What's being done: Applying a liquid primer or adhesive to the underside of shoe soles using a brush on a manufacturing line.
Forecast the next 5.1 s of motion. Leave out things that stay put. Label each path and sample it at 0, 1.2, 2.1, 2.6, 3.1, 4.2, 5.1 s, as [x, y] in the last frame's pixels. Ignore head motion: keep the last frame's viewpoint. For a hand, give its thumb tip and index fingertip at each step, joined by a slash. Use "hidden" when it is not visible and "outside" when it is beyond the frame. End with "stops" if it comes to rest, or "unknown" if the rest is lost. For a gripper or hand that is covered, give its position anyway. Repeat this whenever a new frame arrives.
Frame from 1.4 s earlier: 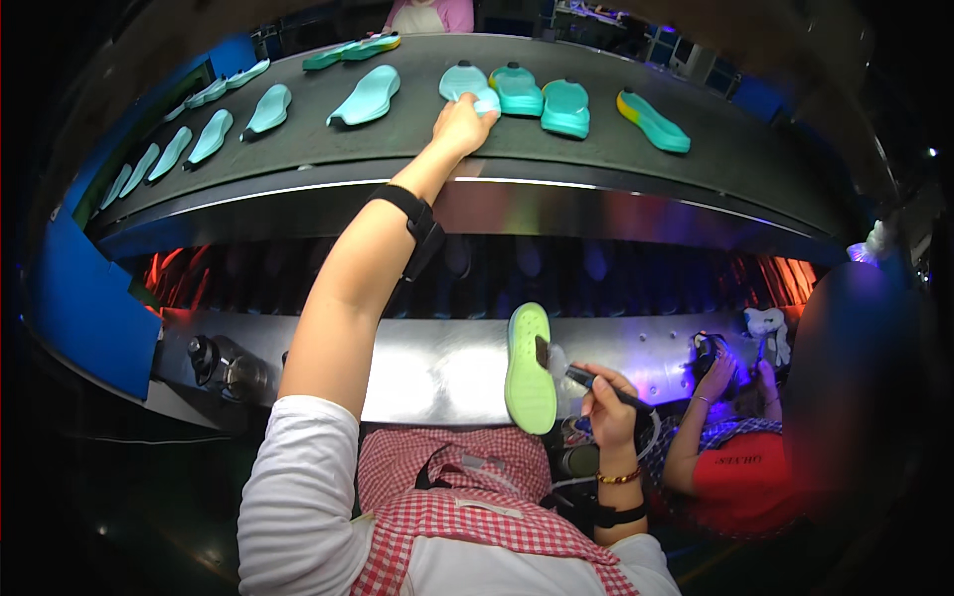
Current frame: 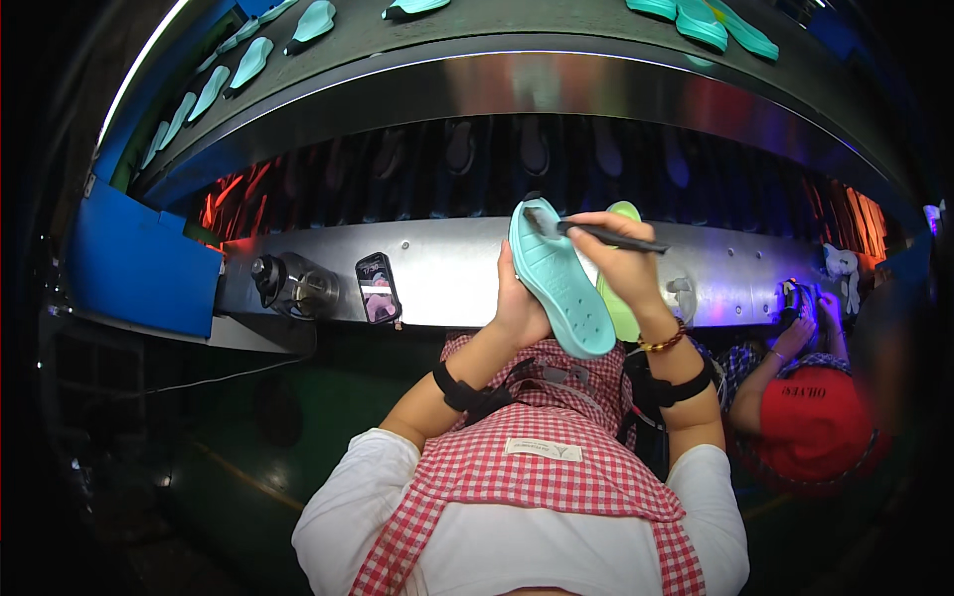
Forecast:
black-handled glue brush: [593, 232] [605, 343] [603, 330] [633, 305] [649, 352] [615, 358] [606, 326]
pale turquoise shoe sole: [560, 279] [482, 231] [583, 222] [564, 281] [530, 264] [487, 244] [525, 188]
left hand: [504, 241]/[562, 229] [398, 215]/[499, 174] [507, 225]/[555, 226] [528, 249]/[558, 266] [420, 212]/[503, 220] [380, 209]/[488, 166] [447, 197]/[516, 170]
right hand: [573, 242]/[570, 225] [598, 344]/[589, 326] [592, 344]/[580, 323] [627, 335]/[605, 319] [633, 366]/[625, 344] [607, 371]/[595, 352] [603, 331]/[594, 310]

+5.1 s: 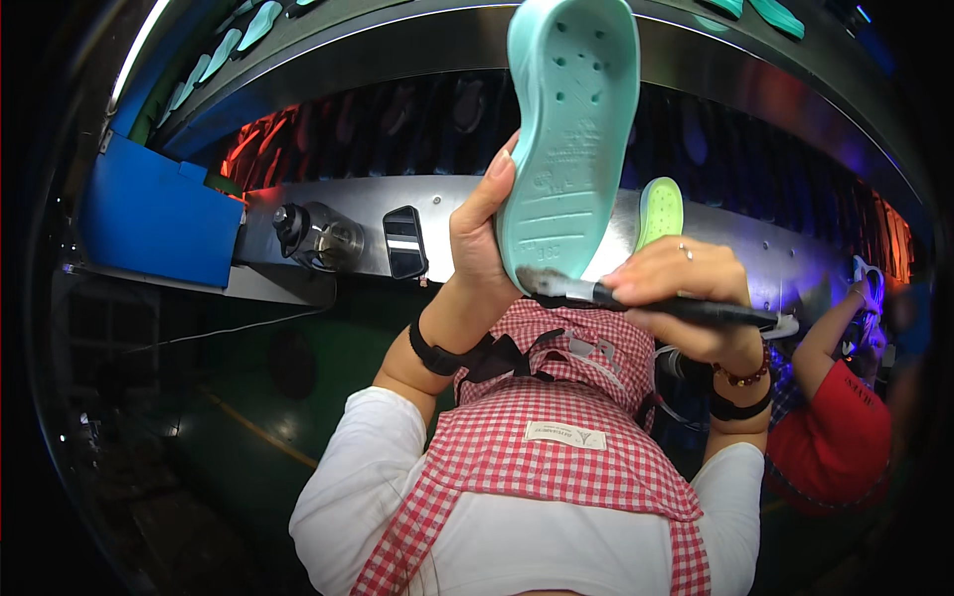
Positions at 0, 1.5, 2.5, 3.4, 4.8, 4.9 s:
black-handled glue brush: [644, 301] [647, 238] [609, 205] [650, 281] [736, 266] [737, 265]
pale turquoise shoe sole: [569, 146] [607, 207] [574, 200] [569, 200] outside outside
left hand: [486, 148]/[561, 127] [591, 179]/[614, 197] [562, 178]/[594, 179] [535, 180]/[588, 187] [556, 21]/[549, 2] [561, 44]/[560, 20]
right hand: [639, 305]/[634, 282] [616, 242]/[611, 234] [598, 215]/[601, 177] [672, 269]/[647, 253] [734, 274]/[738, 255] [736, 270]/[740, 252]

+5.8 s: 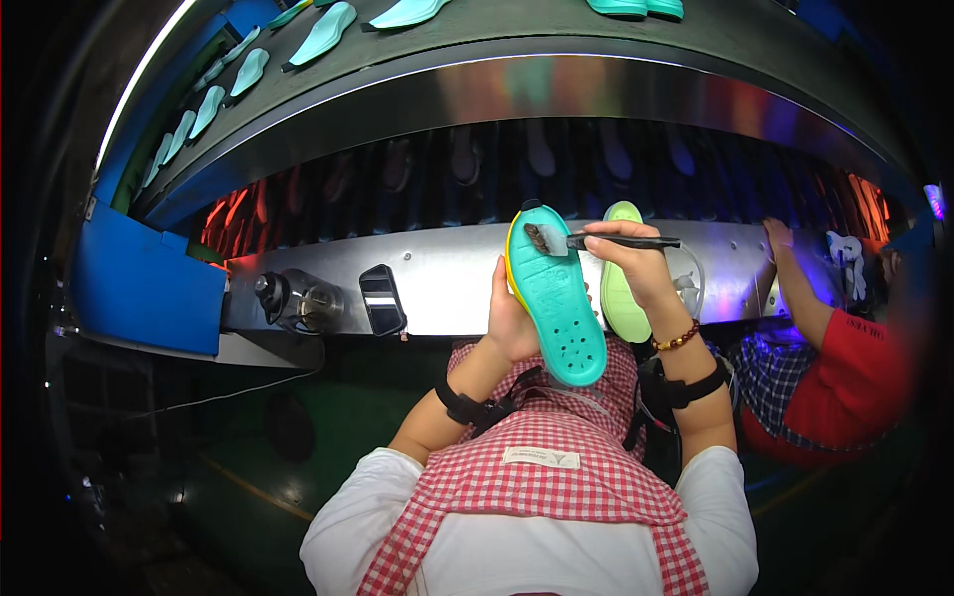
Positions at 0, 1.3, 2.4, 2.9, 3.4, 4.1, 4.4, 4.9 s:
black-handled glue brush: [599, 241] [589, 307] [599, 314] [613, 298] [601, 339] [644, 332] [654, 303] [628, 300]
teal and yellow shoe sole: [555, 295] [538, 280] [482, 236] [476, 219] [565, 214] [573, 298] [563, 288] [525, 277]
left hand: [501, 257]/[573, 257] [480, 241]/[547, 224] [405, 231]/[492, 189] [388, 222]/[486, 175] [494, 250]/[553, 229] [536, 264]/[565, 280] [507, 249]/[543, 266] [456, 228]/[560, 218]
right hand: [591, 245]/[586, 228] [572, 318]/[558, 301] [599, 323]/[587, 305] [612, 308]/[606, 282] [596, 356]/[584, 335] [646, 349]/[635, 331] [658, 318]/[653, 301] [620, 311]/[612, 291]

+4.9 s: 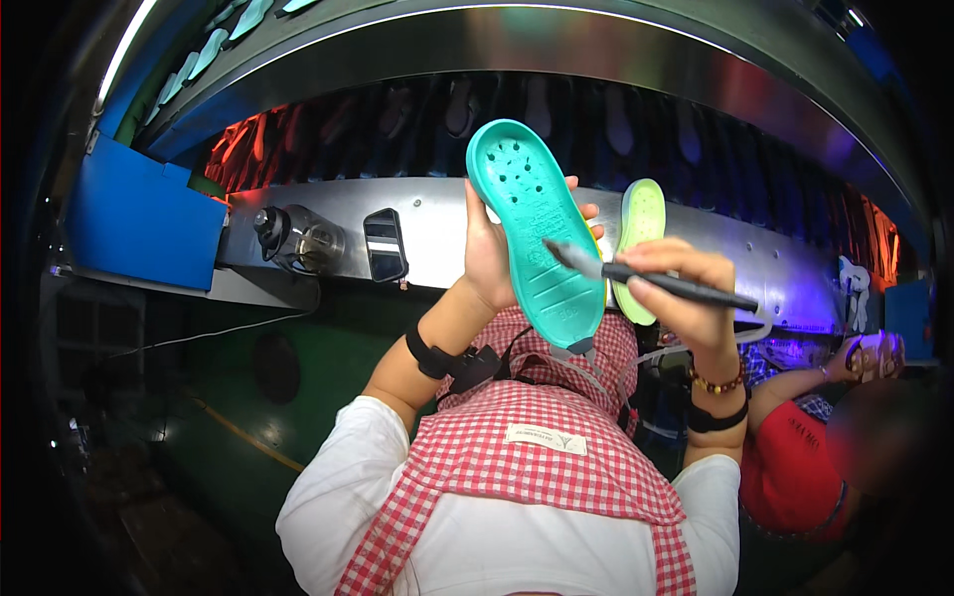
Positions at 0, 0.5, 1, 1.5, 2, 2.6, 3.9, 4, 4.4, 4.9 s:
black-handled glue brush: [647, 277] [616, 283] [632, 294] [611, 312] [614, 346] [669, 318] [729, 279] [721, 281] [709, 249] [711, 228]
teal and yellow shoe sole: [538, 235] [537, 235] [511, 189] [558, 157] [587, 170] [581, 263] outside stops
teal and yellow shoe sole: hidden hidden hidden hidden hidden hidden outside outside outside [548, 123]
left hand: [470, 175]/[582, 180] [453, 178]/[559, 166] [433, 147]/[535, 125] [498, 167]/[564, 154] [523, 153]/[584, 166] [565, 223]/[587, 243] outside outside outside [480, 137]/[579, 152]
right hand: [636, 287]/[631, 264] [602, 292]/[596, 270] [635, 311]/[629, 286] [611, 306]/[601, 279] [601, 367]/[590, 345] [661, 329]/[635, 319] [732, 285]/[726, 263] [724, 285]/[717, 264] [707, 256]/[703, 228] [718, 240]/[714, 210]

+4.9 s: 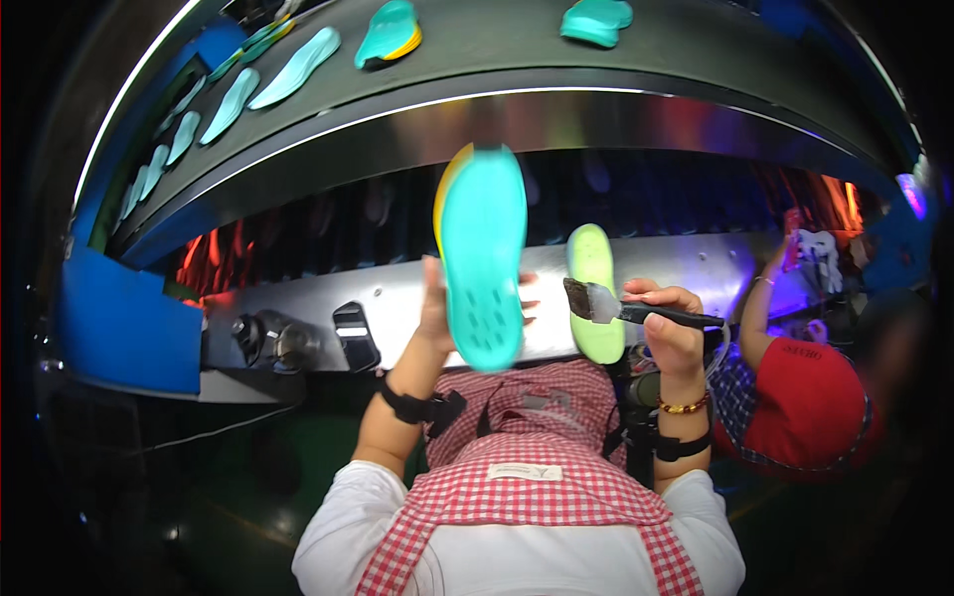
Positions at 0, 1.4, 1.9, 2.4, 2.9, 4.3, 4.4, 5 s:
black-handled glue brush: [641, 311] [565, 397] [568, 385] [569, 395] [596, 412] [563, 432] [563, 393] [555, 407]
teal and yellow shoe sole: [481, 253] [467, 316] [432, 295] [516, 285] [530, 367] [451, 330] [444, 323] [474, 286]
left hand: [423, 259]/[516, 251] [401, 291]/[489, 272] [344, 300]/[437, 243] [440, 301]/[498, 285] [500, 344]/[530, 335] [366, 305]/[460, 266] [363, 304]/[459, 261] [421, 303]/[490, 271]
right hand: [648, 320]/[644, 295] [553, 415]/[540, 403] [559, 396]/[547, 383] [564, 405]/[548, 385] [596, 422]/[577, 422] [551, 441]/[535, 433] [560, 411]/[548, 397] [558, 411]/[543, 395]

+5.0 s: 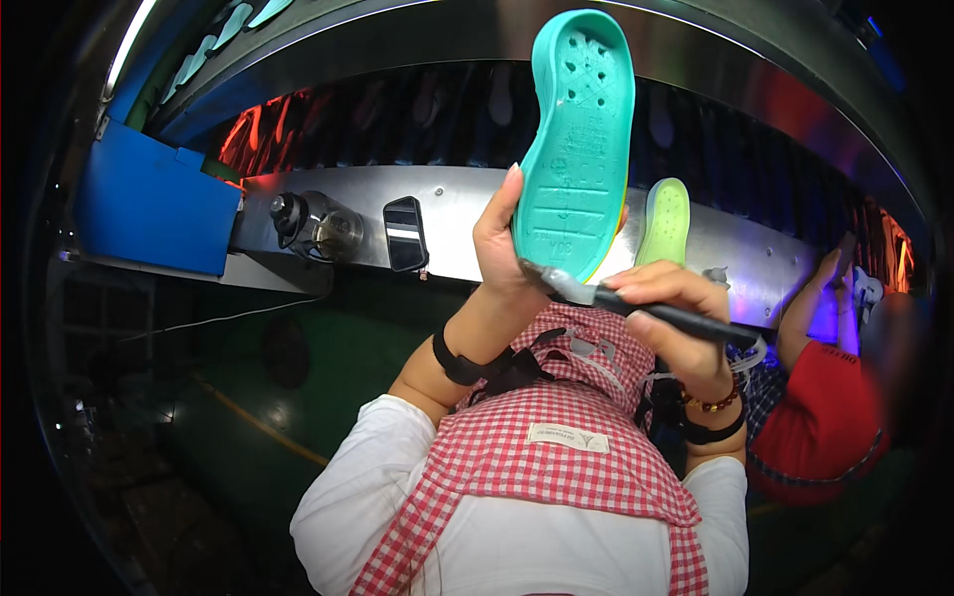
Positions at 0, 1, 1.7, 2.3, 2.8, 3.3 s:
black-handled glue brush: [635, 305] [676, 330] [667, 261] [763, 273] [751, 296] [740, 292]
teal and yellow shoe sole: [575, 152] [622, 258] [624, 233] outside outside outside
teal and yellow shoe sole: hidden hidden hidden outside outside [607, 154]
left hand: [514, 163]/[592, 148] [591, 220]/[622, 235] [575, 207]/[620, 222] outside outside [540, 157]/[615, 166]
right hand: [636, 314]/[626, 287] [662, 344]/[642, 334] [672, 265]/[654, 248] [781, 299]/[775, 267] [751, 311]/[752, 281] [736, 304]/[742, 279]

